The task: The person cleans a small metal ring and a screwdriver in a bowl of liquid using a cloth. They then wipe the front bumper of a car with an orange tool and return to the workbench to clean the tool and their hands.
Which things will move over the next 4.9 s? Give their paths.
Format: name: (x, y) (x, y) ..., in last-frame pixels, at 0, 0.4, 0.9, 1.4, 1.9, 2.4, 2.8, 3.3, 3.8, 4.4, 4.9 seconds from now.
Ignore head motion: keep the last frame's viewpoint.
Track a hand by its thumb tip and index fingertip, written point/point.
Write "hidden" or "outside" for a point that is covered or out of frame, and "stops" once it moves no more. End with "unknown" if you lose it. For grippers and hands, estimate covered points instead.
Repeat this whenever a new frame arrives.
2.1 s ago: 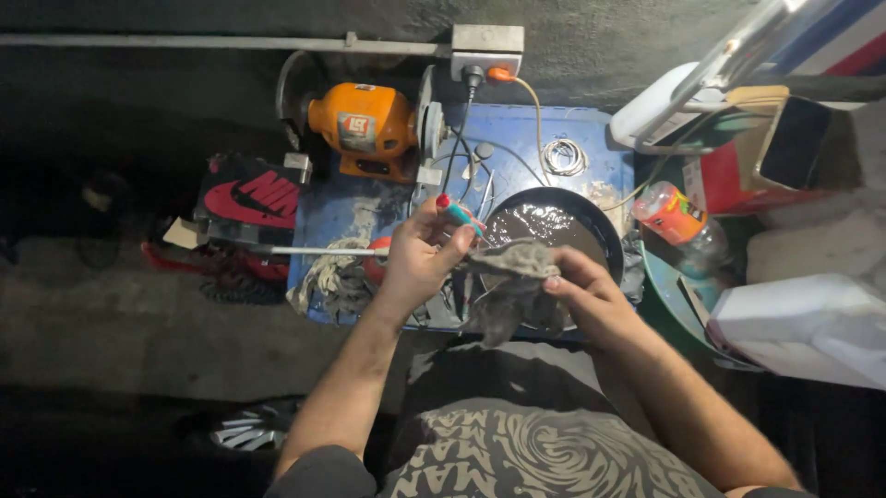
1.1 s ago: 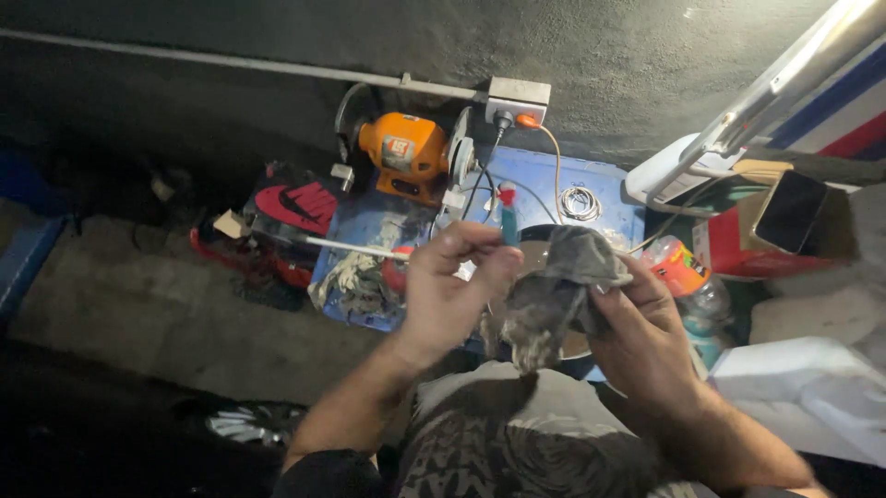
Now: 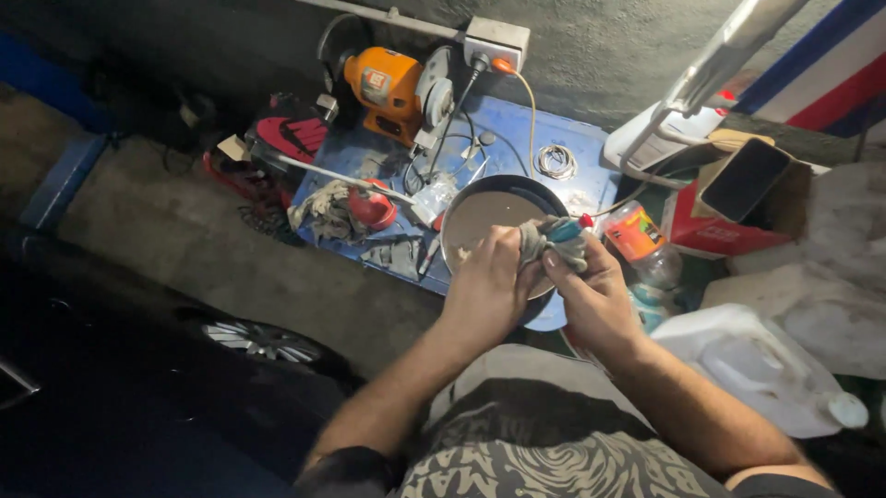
teal screwdriver with red cap: (563, 231) (585, 242) (577, 253) (560, 239) (541, 244) (604, 214) (520, 256) (538, 265) (552, 272) (578, 284) (578, 274)
dirty grey cloth: (545, 245) (550, 257) (550, 290) (560, 285) (539, 316) (552, 317) (526, 287) (514, 295) (487, 353) (458, 333) (435, 317)
left hand: (541, 264)/(524, 232) (552, 273)/(545, 256) (557, 271)/(553, 298) (546, 250)/(543, 288) (519, 252)/(549, 276) (541, 281)/(551, 294) (532, 295)/(517, 264) (496, 260)/(502, 258) (494, 355)/(494, 343) (427, 264)/(423, 259) (443, 285)/(434, 284)
right hand: (546, 256)/(547, 232) (580, 258)/(562, 242) (569, 258)/(570, 270) (610, 270)/(568, 242) (571, 267)/(529, 243) (611, 217)/(582, 212) (534, 282)/(530, 298) (523, 297)/(523, 316) (561, 271)/(534, 279) (584, 279)/(565, 294) (557, 266)/(538, 274)

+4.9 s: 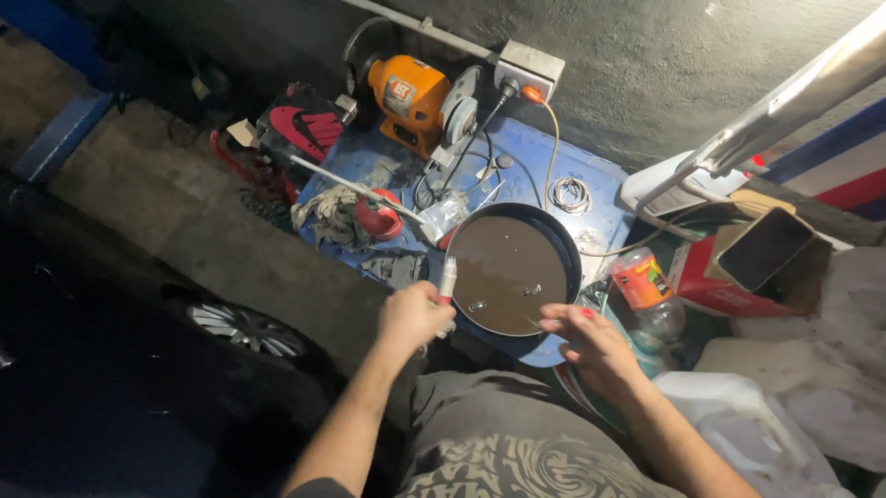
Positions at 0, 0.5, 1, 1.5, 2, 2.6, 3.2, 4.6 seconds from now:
teal screwdriver with red cap: (587, 321) (656, 319) (694, 370) (664, 356) (592, 307) (561, 275) (569, 279) (606, 274)
dirty grey cloth: (432, 336) (380, 259) (390, 262) (409, 264) stops
small white tube with green band: (447, 278) (646, 301) (694, 344) (660, 331) (579, 312) (550, 272) (560, 275) (601, 265)
thin metal pick: hidden hidden hidden hidden hidden (501, 265) (512, 278) (547, 173)
left hand: (446, 309)/(437, 305) (431, 244)/(434, 256) (442, 248)/(441, 252) (485, 309)/(482, 308) (496, 292)/(485, 293) (489, 277)/(480, 281) (499, 288)/(491, 293) (590, 297)/(588, 287)
right hand: (568, 310)/(546, 313) (635, 305)/(625, 316) (683, 342)/(660, 349) (637, 330)/(630, 341) (578, 291)/(570, 294) (546, 256)/(538, 259) (557, 276)/(552, 265) (592, 272)/(590, 275)

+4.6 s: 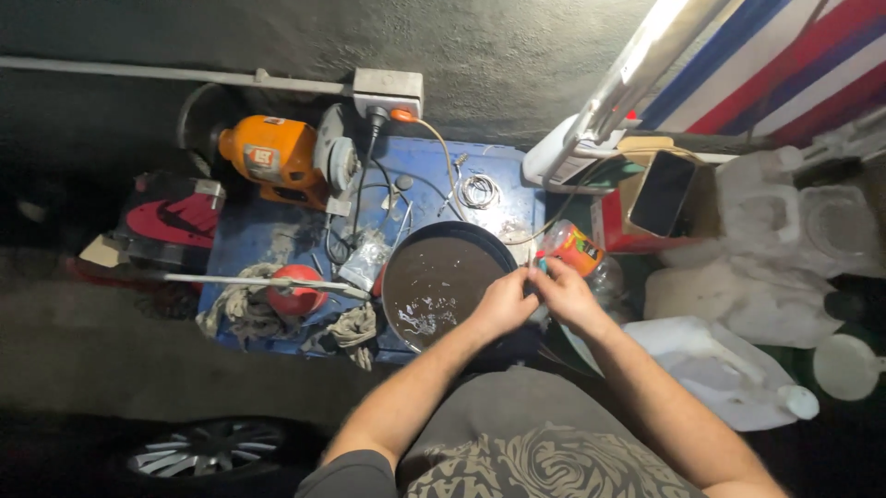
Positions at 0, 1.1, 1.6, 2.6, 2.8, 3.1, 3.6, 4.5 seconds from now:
small white tube with green band: (537, 263) (517, 244) (508, 246) (508, 246) (508, 246) hidden hidden hidden
orange-handled screwdriver: (378, 284) hidden hidden (389, 229) (419, 240) (467, 244) (504, 279) outside
left hand: (539, 294)/(533, 282) (389, 225)/(392, 234) (393, 224)/(388, 223) (331, 195)/(341, 198) (326, 209)/(322, 216) (400, 238)/(406, 225) (478, 320)/(491, 313) outside
right hand: (531, 268)/(531, 270) (529, 261)/(529, 247) (521, 294)/(528, 277) (392, 241)/(397, 230) (421, 248)/(423, 233) (473, 250)/(470, 239) (509, 281)/(497, 263) outside

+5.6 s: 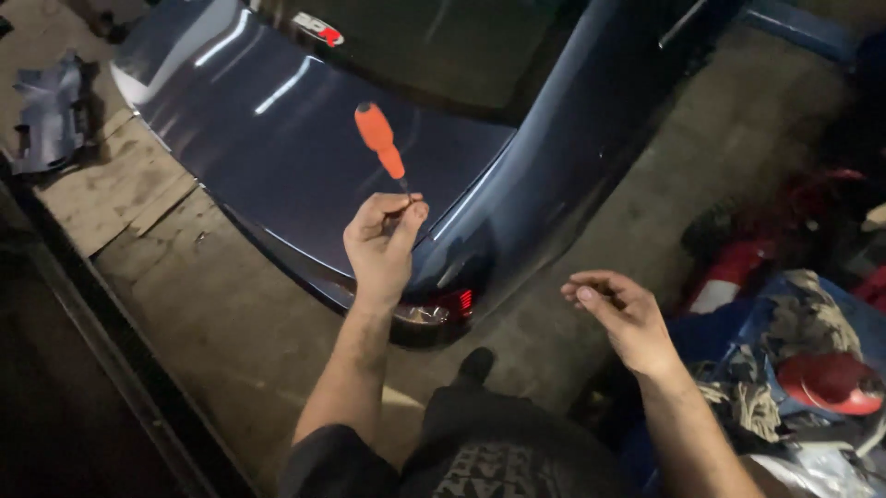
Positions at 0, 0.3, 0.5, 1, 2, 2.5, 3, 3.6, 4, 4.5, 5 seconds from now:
orange-handled screwdriver: (379, 140) (373, 144) (415, 124) (447, 129) (506, 212) (513, 213) (518, 201) (516, 189) (528, 170) (666, 206) outside
left hand: (421, 207)/(411, 205) (425, 203)/(410, 205) (438, 194)/(438, 189) (458, 196)/(466, 181) (495, 273)/(503, 267) (503, 282)/(499, 275) (509, 273)/(511, 273) (503, 274)/(500, 269) (508, 266)/(499, 260) (585, 276)/(576, 282) (736, 419)/(718, 408)
right hand: (581, 291)/(573, 280) (582, 290)/(574, 281) (586, 287)/(579, 279) (577, 281)/(571, 271) (495, 240)/(492, 237) (486, 254)/(497, 253) (503, 242)/(493, 249) (499, 228)/(494, 238) (508, 206)/(498, 216) (646, 223)/(635, 208) outside

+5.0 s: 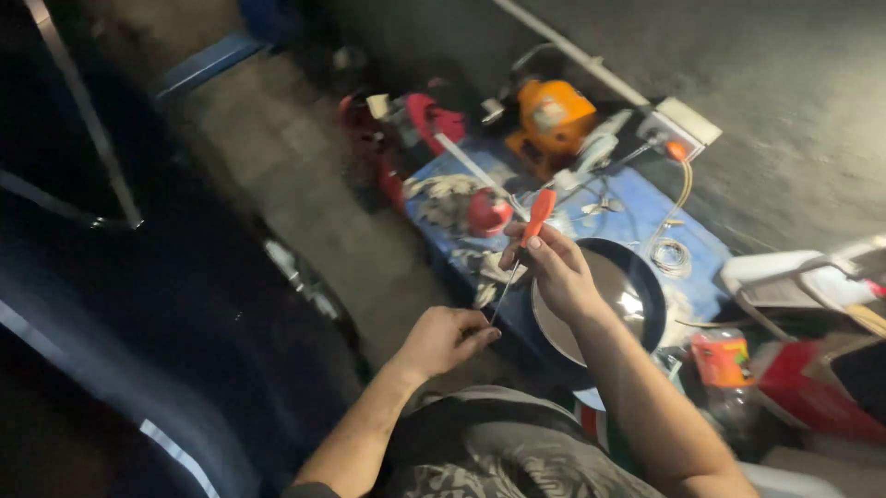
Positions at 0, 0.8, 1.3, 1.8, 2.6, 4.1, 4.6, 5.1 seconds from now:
orange-handled screwdriver: (537, 219) (614, 254) (590, 256) (569, 224) (577, 216) (837, 370) (848, 370) (827, 362)
left hand: (495, 334)/(486, 338) (581, 259)/(595, 260) (578, 259)/(578, 267) (558, 237)/(550, 229) (563, 230)/(559, 219) (809, 359)/(813, 353) (817, 360)/(819, 352) (795, 351)/(799, 346)
right hand: (529, 240)/(508, 227) (700, 347)/(689, 341) (668, 324)/(633, 321) (642, 333)/(637, 307) (647, 323)/(645, 308) (835, 371)/(853, 371) (864, 370)/(862, 374) (838, 361)/(838, 364)

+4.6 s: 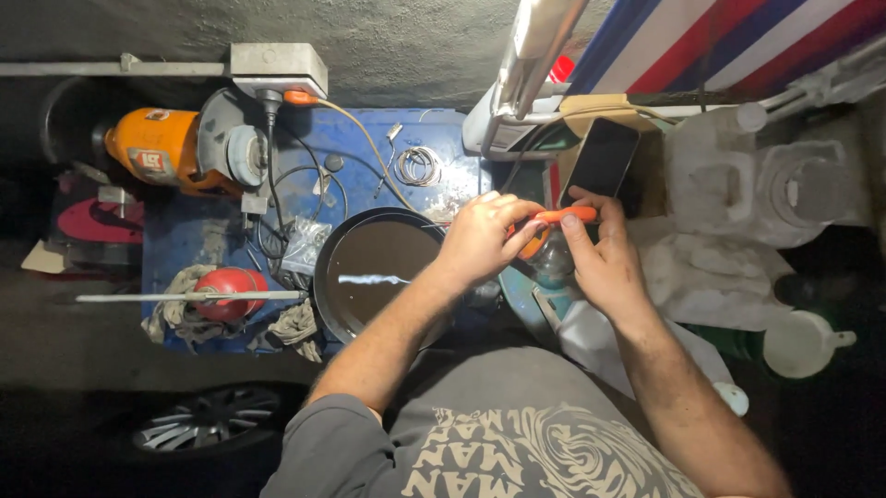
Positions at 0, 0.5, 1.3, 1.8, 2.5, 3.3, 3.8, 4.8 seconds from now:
orange-handled screwdriver: (565, 216) (543, 231) (513, 253) (439, 263) (315, 293) (299, 291) (279, 275) (238, 361)
left hand: (541, 225)/(541, 211) (518, 239)/(521, 225) (482, 269)/(492, 257) (415, 300)/(421, 331) (305, 335)/(325, 330) (292, 322)/(282, 318) (242, 333)/(256, 332) (168, 354)/(190, 344)
right hand: (570, 215)/(577, 208) (544, 233)/(552, 224) (518, 257)/(531, 232) (438, 269)/(435, 243) (292, 316)/(301, 280) (266, 304)/(274, 264) (263, 273)/(268, 231) (273, 359)/(279, 344)

